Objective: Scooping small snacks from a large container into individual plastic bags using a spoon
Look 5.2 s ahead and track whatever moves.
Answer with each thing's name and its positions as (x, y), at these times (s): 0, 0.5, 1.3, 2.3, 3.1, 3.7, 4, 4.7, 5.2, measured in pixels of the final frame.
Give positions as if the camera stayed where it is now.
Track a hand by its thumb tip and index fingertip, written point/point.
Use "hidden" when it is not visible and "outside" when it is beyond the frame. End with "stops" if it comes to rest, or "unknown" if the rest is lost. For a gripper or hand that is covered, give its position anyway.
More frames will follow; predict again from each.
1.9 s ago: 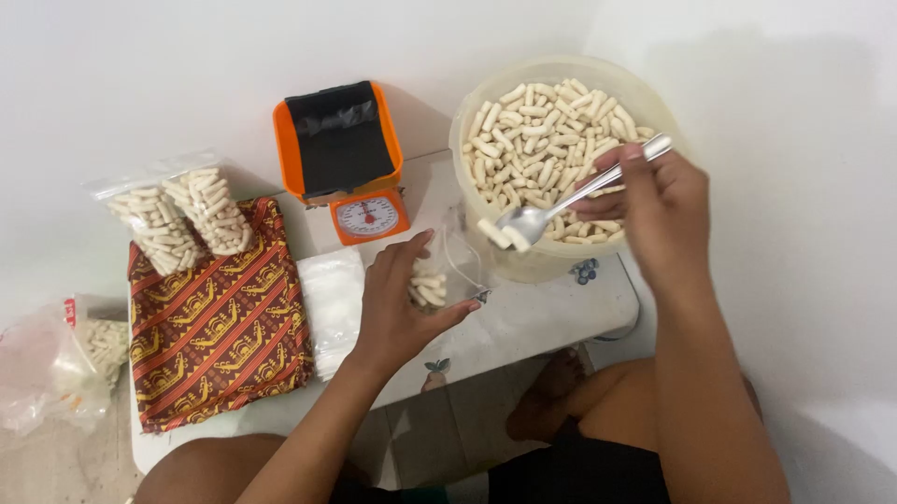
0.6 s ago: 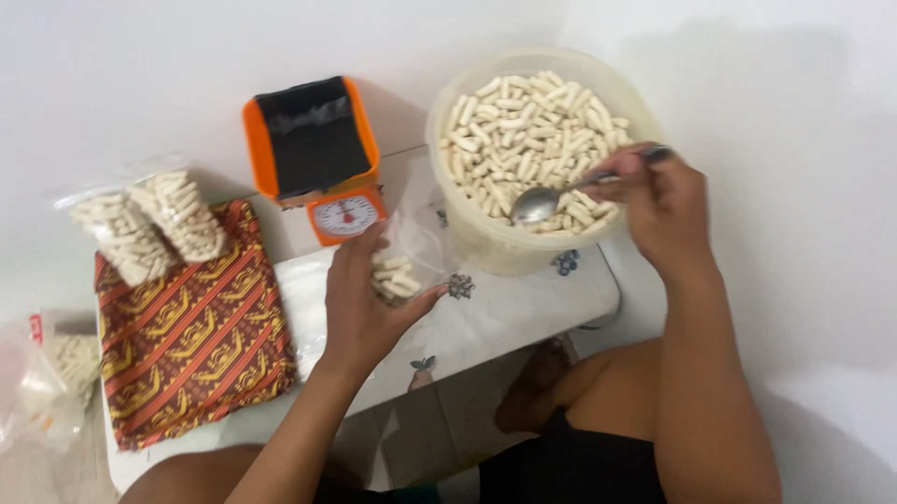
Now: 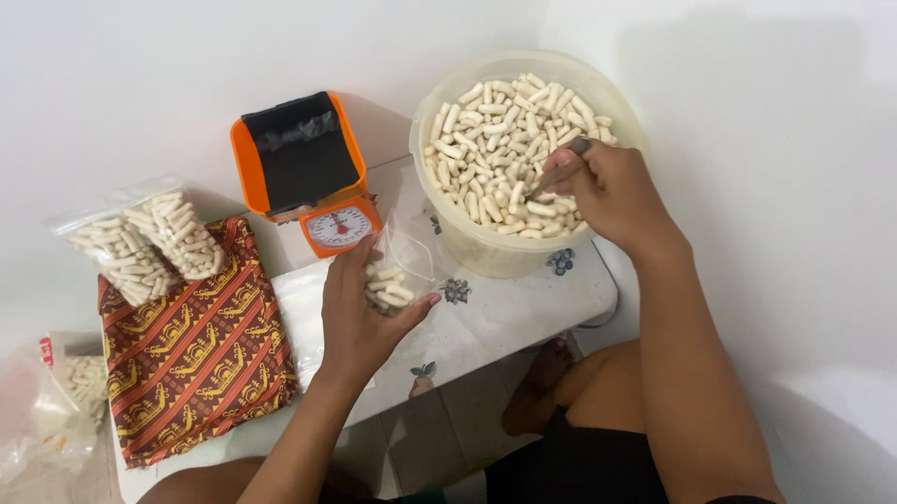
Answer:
metal spoon: (549, 176) (580, 169) (544, 182) (568, 162) (584, 165) (588, 168) (586, 172) (584, 168) (569, 153)
small clear plastic bag, partly filled with snacks: (399, 273) (401, 274) (399, 275) (404, 275) (404, 275) (403, 276) (403, 275) (405, 277) (417, 278)
left hand: (437, 299)/(374, 236) (436, 300)/(374, 239) (440, 299)/(380, 241) (442, 300)/(383, 240) (440, 302)/(382, 243) (440, 303)/(383, 243) (440, 302)/(383, 240) (442, 302)/(386, 242) (453, 304)/(401, 239)
right hand: (558, 150)/(541, 176) (628, 126)/(599, 154) (563, 157)/(545, 178) (603, 131)/(578, 153) (627, 128)/(598, 153) (628, 124)/(598, 148) (622, 124)/(593, 148) (628, 116)/(593, 138) (609, 99)/(575, 121)

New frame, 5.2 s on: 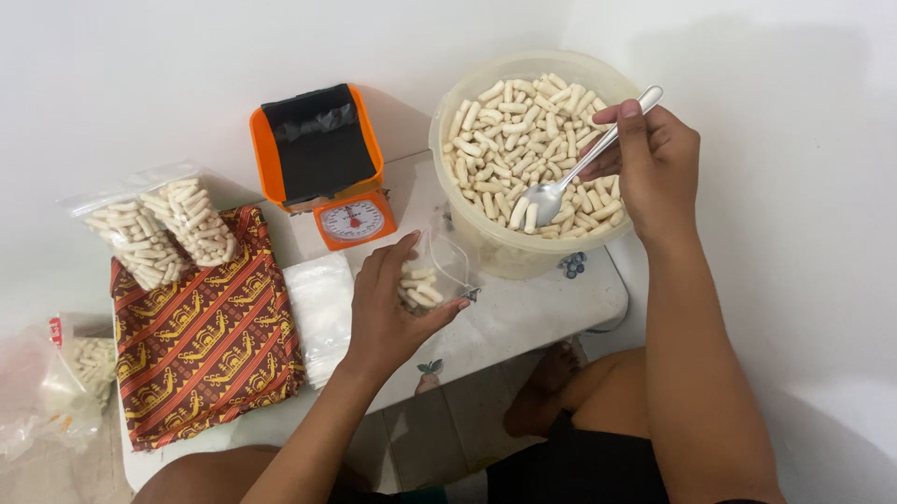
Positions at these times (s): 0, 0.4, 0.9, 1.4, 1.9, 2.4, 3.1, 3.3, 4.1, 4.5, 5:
metal spoon: (591, 155) (526, 194) (482, 225) (524, 212) (567, 172) (558, 167) (589, 170) (589, 170) (594, 166) (555, 183) (508, 239)
left hand: (466, 302)/(417, 235) (469, 312)/(430, 239) (459, 304)/(416, 234) (458, 301)/(407, 230) (456, 301)/(406, 233) (457, 302)/(409, 233) (455, 301)/(407, 233) (457, 302)/(409, 234) (467, 298)/(416, 232) (472, 293)/(417, 232) (456, 287)/(396, 228)
right hand: (637, 102)/(600, 123) (558, 145)/(532, 160) (498, 200)/(483, 204) (564, 191)/(531, 199) (592, 139)/(577, 149) (569, 148)/(553, 163) (628, 131)/(599, 154) (627, 130)/(601, 151) (647, 125)/(619, 141) (605, 144)/(578, 156) (552, 227)/(528, 231)

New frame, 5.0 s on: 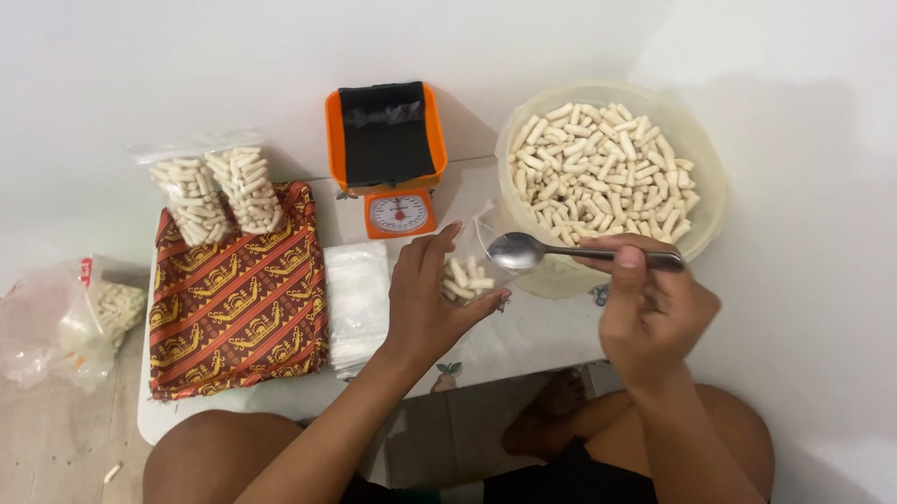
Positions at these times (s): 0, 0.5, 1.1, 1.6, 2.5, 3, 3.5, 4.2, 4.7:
metal spoon: (582, 252) (566, 268) (633, 209) (637, 196) (660, 214) (659, 212) (581, 233) (565, 259) (646, 207)
right hand: (631, 248)/(601, 248) (603, 256)/(581, 262) (665, 189)/(650, 194) (644, 180)/(627, 195) (712, 179)/(683, 197) (724, 177)/(691, 189) (624, 215)/(598, 223) (609, 261)/(582, 265) (667, 185)/(655, 195)

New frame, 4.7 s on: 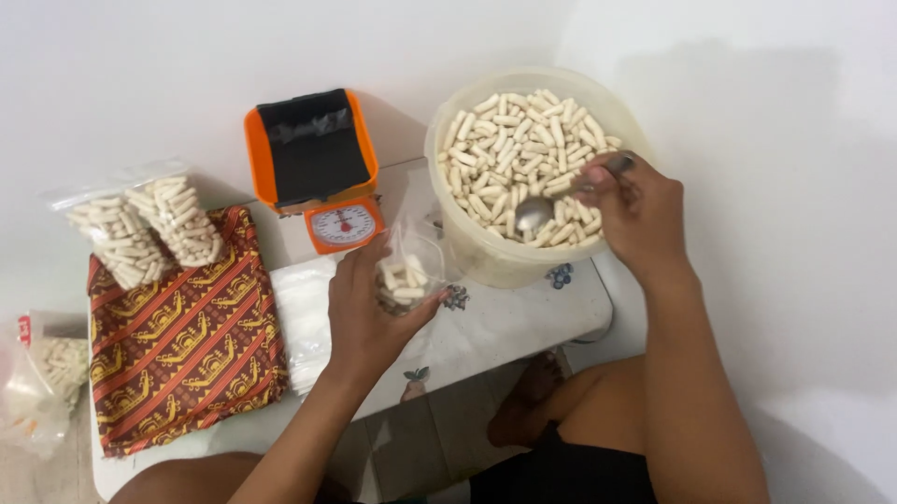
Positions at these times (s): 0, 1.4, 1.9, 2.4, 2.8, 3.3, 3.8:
metal spoon: (573, 190) (608, 182) (616, 185) (606, 196) (586, 194) (566, 187) (513, 219)
right hand: (589, 166)/(582, 178) (647, 148)/(626, 164) (648, 144)/(629, 160) (635, 154)/(615, 169) (624, 157)/(602, 165) (614, 154)/(596, 160) (554, 194)/(539, 196)

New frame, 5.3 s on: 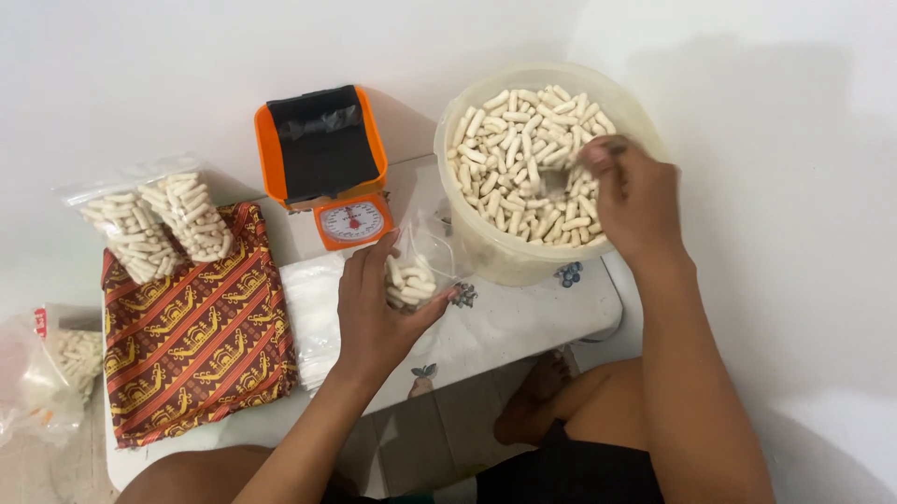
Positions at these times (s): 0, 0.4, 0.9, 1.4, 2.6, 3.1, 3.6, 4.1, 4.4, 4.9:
metal spoon: (577, 164) (592, 190) (608, 189) (593, 185) (515, 232) (512, 238) (612, 184) (579, 171) (587, 186) (605, 187)
small clear plastic bag, partly filled with snacks: (419, 269) (419, 270) (421, 272) (426, 274) stops
left hand: (451, 291)/(395, 234) (452, 295)/(395, 235) (449, 294)/(397, 235) (457, 298)/(405, 240) (463, 304)/(415, 238) (463, 301)/(413, 235) (458, 300)/(405, 234) stops
right hand: (590, 144)/(580, 158) (618, 159)/(595, 178) (659, 149)/(631, 165) (643, 141)/(614, 156) (554, 216)/(529, 217) (554, 225)/(528, 228) (660, 155)/(641, 166) (589, 147)/(583, 166) (601, 159)/(584, 177) (650, 146)/(627, 165)

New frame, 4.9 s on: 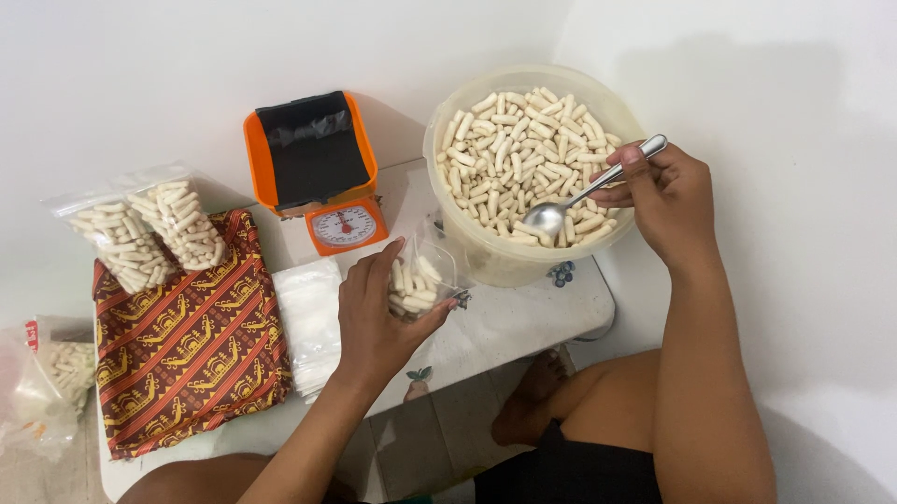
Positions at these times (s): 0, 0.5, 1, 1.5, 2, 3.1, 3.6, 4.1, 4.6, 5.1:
metal spoon: (593, 186) (589, 193) (597, 190) (598, 189) (546, 205) (576, 208) stops
small clear plastic bag, partly filled with snacks: (422, 274) (423, 274) (423, 275) (428, 279) (434, 282) (389, 280) stops
left hand: (451, 303)/(398, 241) (453, 304)/(399, 243) (452, 303)/(399, 243) (457, 305)/(404, 245) (463, 308)/(409, 248) (415, 297)/(368, 261) (412, 313)/(367, 263) (354, 289)/(362, 281) (353, 296)/(361, 289) (350, 298)/(358, 292)
right hand: (635, 146)/(613, 164) (622, 153)/(603, 172) (637, 149)/(616, 165) (642, 146)/(619, 160) (597, 166)/(574, 176) (596, 209)/(599, 210) (437, 301)/(437, 276) (421, 282)/(418, 280) stops

